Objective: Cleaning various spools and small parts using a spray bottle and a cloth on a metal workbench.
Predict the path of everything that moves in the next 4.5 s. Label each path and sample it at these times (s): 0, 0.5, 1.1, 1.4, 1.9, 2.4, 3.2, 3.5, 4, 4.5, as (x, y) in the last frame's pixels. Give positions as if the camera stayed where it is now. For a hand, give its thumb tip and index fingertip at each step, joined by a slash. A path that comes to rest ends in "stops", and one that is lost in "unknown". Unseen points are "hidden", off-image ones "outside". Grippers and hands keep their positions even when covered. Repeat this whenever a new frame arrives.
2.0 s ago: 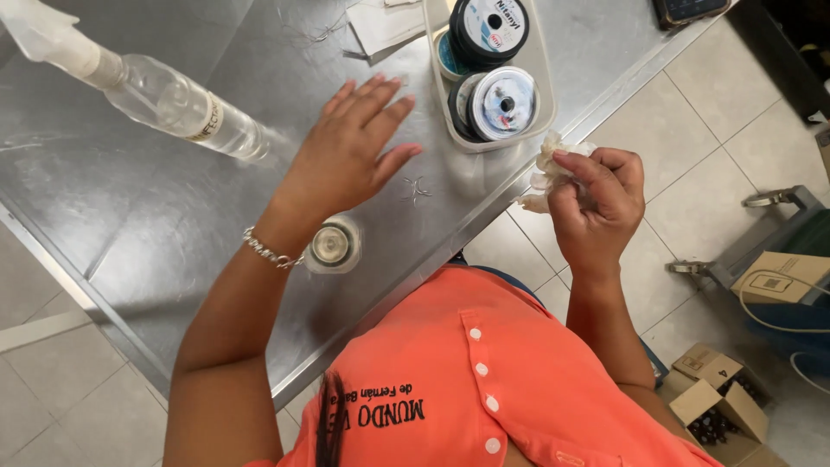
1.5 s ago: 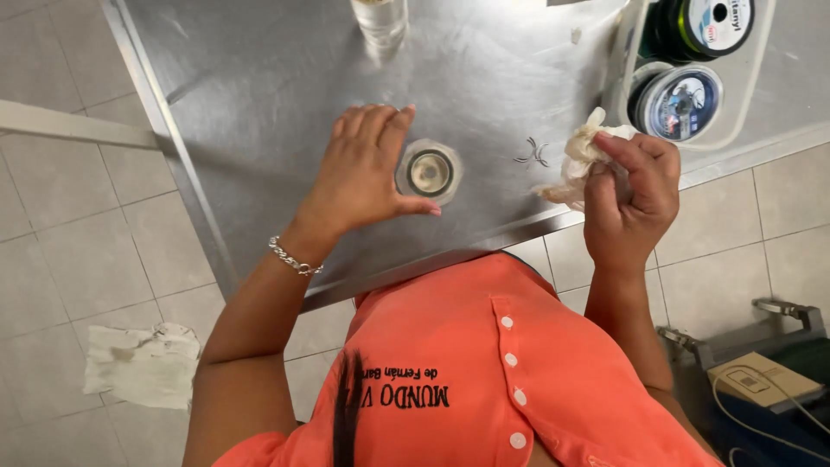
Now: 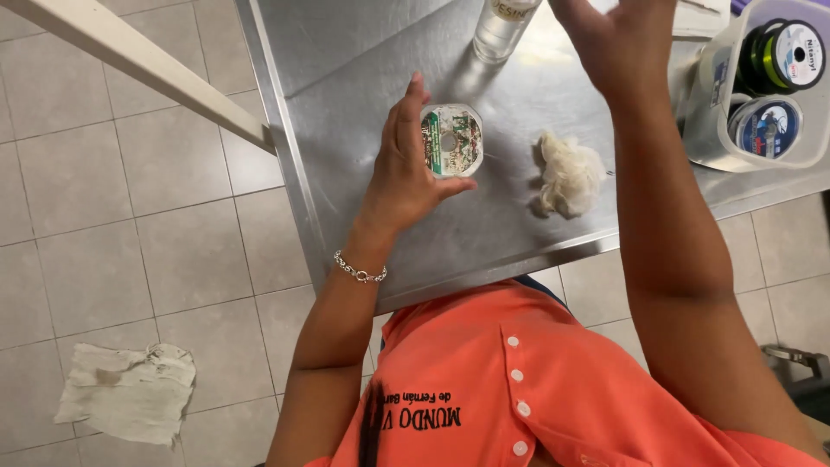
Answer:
clear spool with green label: (450, 140) (414, 114) (429, 118) (421, 117) (431, 138) (451, 148) (449, 166) (460, 162) (466, 161) (465, 156)
crumpled white cloth: (568, 175) (568, 175) (568, 175) (568, 175) (568, 175) (568, 175) (568, 175) (556, 154) (467, 183) (445, 180)
clear spray bottle: (503, 26) (600, 67) (581, 198) (601, 214) (635, 61) (565, 65) stops
left hand: (476, 189)/(415, 81) (441, 152)/(377, 71) (459, 159)/(382, 81) (457, 157)/(365, 76) (462, 182)/(381, 64) (471, 200)/(392, 70) (376, 127)/(454, 117) (429, 133)/(468, 122) (433, 127)/(471, 111) (432, 131)/(465, 106)

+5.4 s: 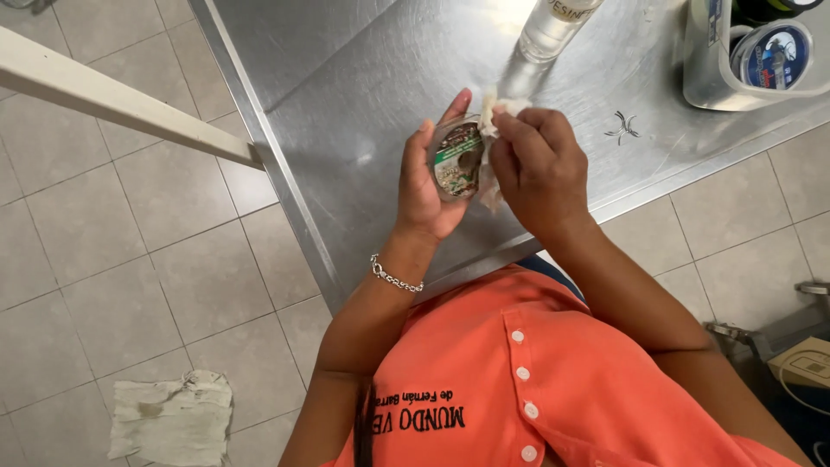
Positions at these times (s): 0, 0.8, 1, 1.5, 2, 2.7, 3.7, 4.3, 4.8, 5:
clear spool with green label: (458, 157) (470, 143) (457, 158) (451, 149) (458, 152) (461, 152) (453, 155) (454, 155) (470, 133) (487, 163)
crumpled white cloth: (494, 136) (449, 160) (493, 132) (485, 157) (490, 160) (460, 179) (452, 185) (524, 175) (507, 159) (511, 153)
left hand: (429, 121)/(470, 94) (433, 124)/(470, 97) (425, 125)/(458, 96) (413, 116)/(454, 87) (425, 117)/(465, 91) (428, 117)/(469, 93) (424, 124)/(472, 110) (422, 116)/(477, 104) (472, 136)/(451, 104) (504, 152)/(473, 126)
right hand: (506, 132)/(499, 116) (456, 183)/(445, 169) (502, 140)/(494, 124) (497, 171)/(484, 161) (501, 174)/(489, 167) (463, 204)/(457, 186) (455, 212)/(449, 195) (540, 173)/(529, 164) (517, 149)/(509, 134) (516, 143)/(511, 132)

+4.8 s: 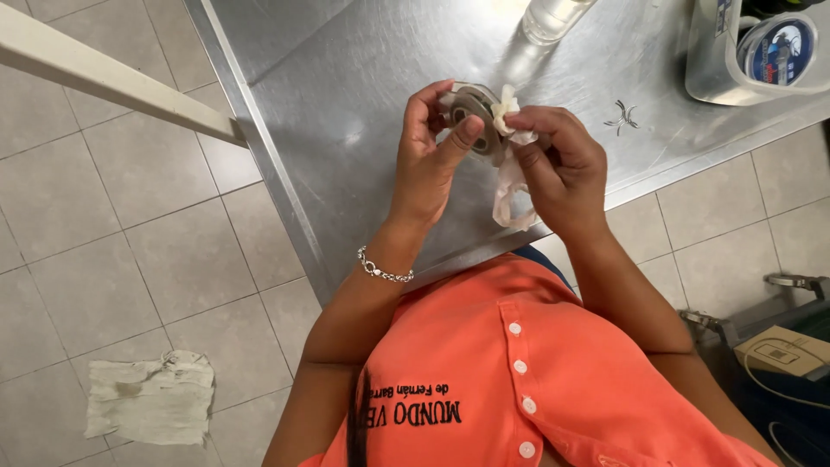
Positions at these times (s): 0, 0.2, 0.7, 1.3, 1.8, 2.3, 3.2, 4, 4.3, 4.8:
clear spool with green label: (472, 119) (488, 152) (475, 140) (468, 157) (449, 133) (458, 114) (461, 116) (480, 148) (494, 158) (547, 105)
crumpled white cloth: (511, 149) (515, 143) (530, 148) (496, 133) (483, 131) (480, 104) (484, 119) (513, 124) (533, 138) (623, 149)
left hand: (475, 123)/(452, 87) (507, 140)/(475, 112) (477, 128)/(459, 115) (466, 112)/(461, 123) (416, 96)/(425, 109) (439, 110)/(439, 84) (431, 105)/(438, 83) (496, 140)/(480, 104) (503, 142)/(489, 111) (546, 93)/(528, 60)
right hand: (520, 138)/(514, 122) (520, 131)/(515, 119) (525, 129)/(529, 117) (514, 147)/(505, 119) (497, 142)/(491, 125) (493, 114)/(489, 100) (499, 139)/(498, 122) (508, 118)/(508, 102) (525, 140)/(534, 143) (617, 145)/(632, 134)

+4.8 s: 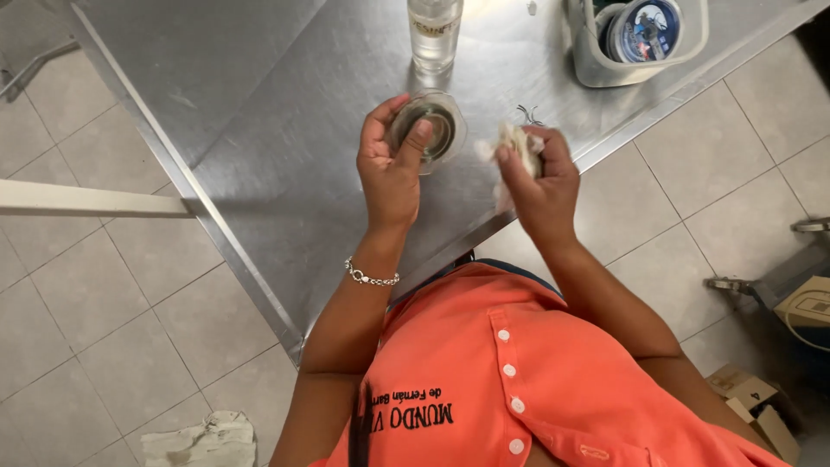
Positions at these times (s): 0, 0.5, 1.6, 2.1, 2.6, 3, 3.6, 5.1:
clear spool with green label: (429, 131) (443, 164) (412, 146) (419, 134) (438, 149) (418, 134) (439, 156) (429, 147)
crumpled white cloth: (512, 153) (488, 147) (458, 152) (467, 149) (484, 141) (469, 120) (451, 122) (469, 101)
left hand: (423, 122)/(401, 98) (443, 150)/(430, 131) (394, 136)/(383, 126) (399, 132)/(399, 128) (437, 135)/(437, 134) (406, 127)/(400, 101) (451, 145)/(448, 130) (445, 153)/(435, 133)
right hand: (504, 152)/(517, 137) (465, 165)/(471, 141) (437, 154)/(454, 137) (446, 132)/(459, 138) (460, 149)/(469, 136) (472, 131)/(465, 101) (477, 128)/(451, 122) (490, 102)/(468, 97)

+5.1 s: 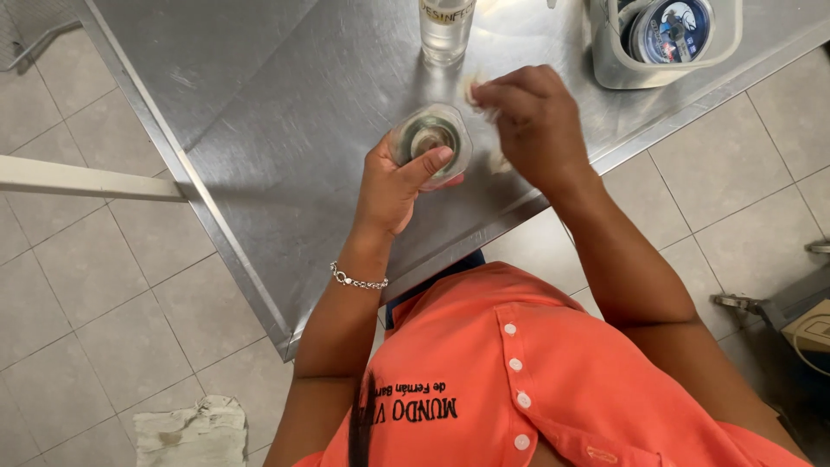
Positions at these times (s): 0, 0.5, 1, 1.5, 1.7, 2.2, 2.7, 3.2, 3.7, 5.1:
clear spool with green label: (432, 144) (406, 128) (417, 134) (424, 137) (430, 136) (442, 140) (436, 143) (414, 154) (420, 171) (445, 196)
crumpled white cloth: (477, 97) (436, 147) (448, 122) (432, 162) (415, 149) (422, 151) (510, 162) (455, 191) (419, 136) (535, 181)
left hand: (449, 151)/(440, 129) (415, 127)/(401, 116) (430, 134)/(421, 123) (376, 124)/(418, 106) (390, 125)/(417, 108) (402, 131)/(415, 105) (384, 119)/(431, 105) (361, 120)/(437, 119) (382, 124)/(444, 142) (380, 212)/(475, 154)
right hand: (499, 100)/(476, 93) (446, 160)/(431, 154) (465, 127)/(451, 118) (440, 176)/(426, 170) (428, 163)/(408, 155) (430, 176)/(413, 169) (514, 125)/(512, 114) (452, 161)/(441, 148) (444, 160)/(408, 142) (534, 185)/(534, 180)

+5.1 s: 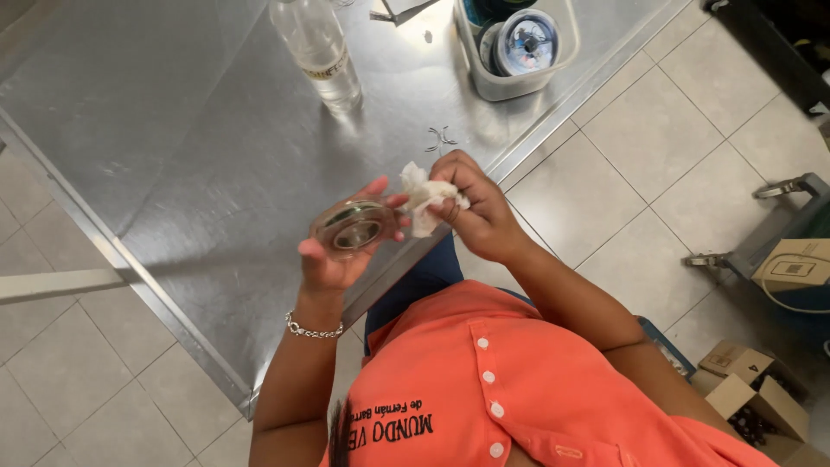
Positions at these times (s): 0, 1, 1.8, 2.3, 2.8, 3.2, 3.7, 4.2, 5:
clear spool with green label: (354, 227) (405, 89) (415, 93) (406, 142) (486, 52) (513, 35) (504, 38) stops
crumpled white cloth: (427, 197) (471, 81) (465, 109) (451, 93) (589, 43) (583, 12) (584, 36) stops
small curved metal needles: (441, 139) (441, 139) (441, 139) (441, 139) (441, 139) (441, 139) (441, 139) (442, 138) (391, 129)
left hand: (293, 254)/(380, 183) (364, 66)/(430, 71) (367, 68)/(430, 53) (354, 126)/(397, 95) (520, 63)/outside (564, 72)/outside (435, 153)/(422, 127) (429, 140)/(422, 125) (388, 145)/(381, 116)
right hand: (430, 200)/(432, 196) outside (468, 132)/(482, 102) (464, 111)/(460, 83) (591, 74)/(585, 54) (579, 46)/(575, 24) (529, 106)/(537, 101) (445, 146)/(454, 128) (452, 139)/(452, 129)

